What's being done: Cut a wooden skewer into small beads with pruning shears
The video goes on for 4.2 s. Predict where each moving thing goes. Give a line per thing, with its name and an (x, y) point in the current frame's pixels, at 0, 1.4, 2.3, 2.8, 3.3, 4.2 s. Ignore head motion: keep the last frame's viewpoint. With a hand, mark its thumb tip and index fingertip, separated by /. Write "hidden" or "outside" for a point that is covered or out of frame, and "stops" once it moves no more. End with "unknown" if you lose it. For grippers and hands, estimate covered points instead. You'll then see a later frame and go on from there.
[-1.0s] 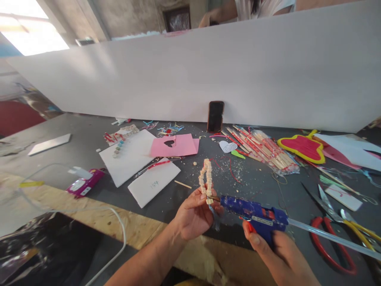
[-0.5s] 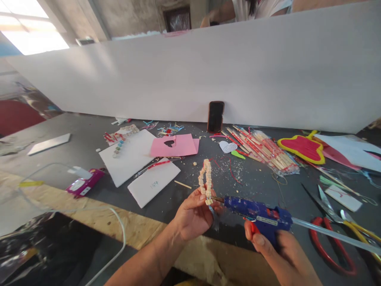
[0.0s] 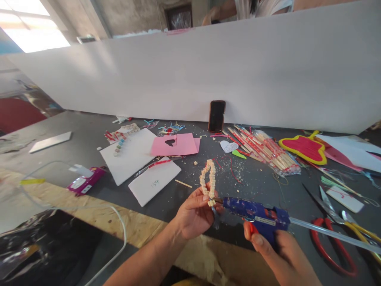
beaded wooden heart ornament with blue tassel: (208, 182) (206, 181) (206, 182) (205, 178) (209, 179) (222, 190)
blue hot glue gun: (260, 215) (261, 215) (259, 215) (277, 207) (280, 208) (275, 212)
left hand: (211, 198)/(211, 186) (210, 196)/(211, 185) (211, 197)/(210, 185) (212, 192)/(206, 181) (217, 195)/(208, 183) (229, 209)/(220, 195)
right hand: (252, 231)/(245, 226) (253, 230)/(246, 231) (252, 232)/(247, 227) (271, 223)/(265, 221) (292, 219)/(299, 231) (236, 218)/(233, 212)

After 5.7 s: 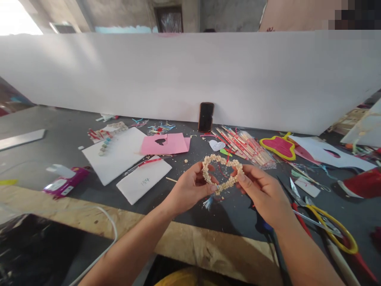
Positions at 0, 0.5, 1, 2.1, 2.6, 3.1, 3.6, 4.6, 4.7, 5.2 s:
beaded wooden heart ornament with blue tassel: (221, 172) (229, 157) (223, 155) (220, 153) (211, 155) (213, 155) (215, 159) (203, 148) stops
left hand: (220, 186)/(215, 171) (224, 182)/(220, 159) (219, 176)/(217, 164) (217, 179)/(214, 160) (210, 166)/(210, 164) (206, 163)/(206, 154) (209, 152)/(213, 157) (193, 147)/(197, 149) stops
right hand: (239, 176)/(234, 167) (244, 158)/(240, 155) (237, 158)/(233, 154) (233, 155)/(230, 151) (223, 157)/(221, 154) (225, 153)/(222, 153) (229, 151)/(224, 153) (210, 164)/(205, 161) (210, 165)/(204, 162) (210, 166)/(208, 168)

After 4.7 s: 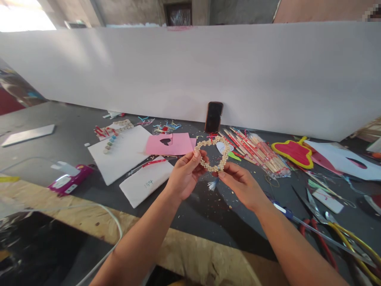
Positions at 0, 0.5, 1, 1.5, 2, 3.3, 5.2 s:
beaded wooden heart ornament with blue tassel: (212, 153) (213, 155) (214, 154) (224, 161) (226, 171) (213, 117) (154, 111)
left hand: (201, 152)/(205, 154) (202, 153)/(206, 155) (204, 154)/(208, 154) (215, 158)/(215, 161) (218, 164)/(220, 170) (182, 164)/(189, 159) (213, 191)/(210, 186)
right hand: (219, 172)/(213, 169) (219, 174)/(216, 176) (218, 175)/(215, 164) (245, 149)/(234, 149) (244, 140)/(243, 143) (222, 91)/(228, 94) (155, 96)/(158, 97)

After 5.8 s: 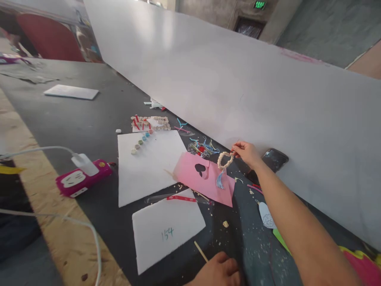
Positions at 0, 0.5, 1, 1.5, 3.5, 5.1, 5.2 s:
left hand: outside/(242, 285) outside/(238, 282) outside/(245, 283) outside unknown

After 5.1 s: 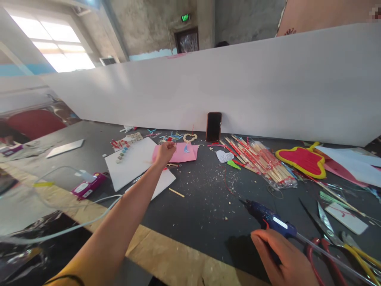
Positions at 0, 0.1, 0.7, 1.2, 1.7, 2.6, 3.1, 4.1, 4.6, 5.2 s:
blue hot glue gun: (269, 218) (269, 218) (269, 218) (273, 225) (298, 201) (288, 188) stops
short wooden skewer piece: (177, 192) (177, 192) (177, 192) (177, 192) (177, 192) (177, 192) (177, 192) (177, 192) (198, 190) (200, 179)
left hand: (179, 145)/(177, 143) (181, 147)/(179, 144) (182, 155)/(185, 147) (178, 188)/(183, 180) (163, 221)/(170, 209) (205, 245)/(213, 220) (178, 237)/(178, 207) (192, 222)/(200, 200) (161, 242)/(169, 216) (163, 228)/(165, 204)
right hand: (257, 240)/(252, 239) (257, 239)/(253, 238) (270, 231)/(267, 225) (270, 247)/(285, 237) (296, 220)/(306, 201) (264, 213)/(264, 197) outside/(227, 250) (216, 232)/(213, 206) (196, 211)/(198, 193) (178, 234)/(171, 214)

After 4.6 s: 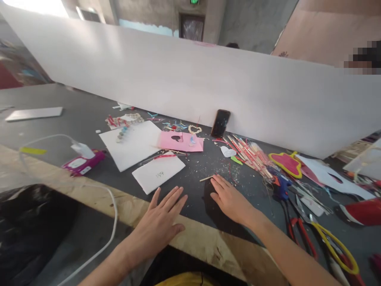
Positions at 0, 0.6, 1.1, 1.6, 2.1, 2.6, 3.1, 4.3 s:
short wooden skewer piece: (207, 178) (211, 169) (211, 169) (211, 169) (211, 169) (211, 169) (211, 169) hidden
left hand: (180, 220)/(188, 197) (182, 208)/(184, 187) (183, 215)/(180, 183) (185, 213)/(182, 185) (181, 211)/(182, 186) (182, 210)/(183, 185) (182, 212)/(184, 186) (204, 204)/(203, 182)
right hand: (211, 195)/(209, 181) (194, 214)/(185, 197) (180, 224)/(173, 202) (240, 170)/(238, 170) (237, 172)/(236, 175) (228, 173)/(229, 169) (253, 155)/(252, 151) (215, 177)/(220, 168)

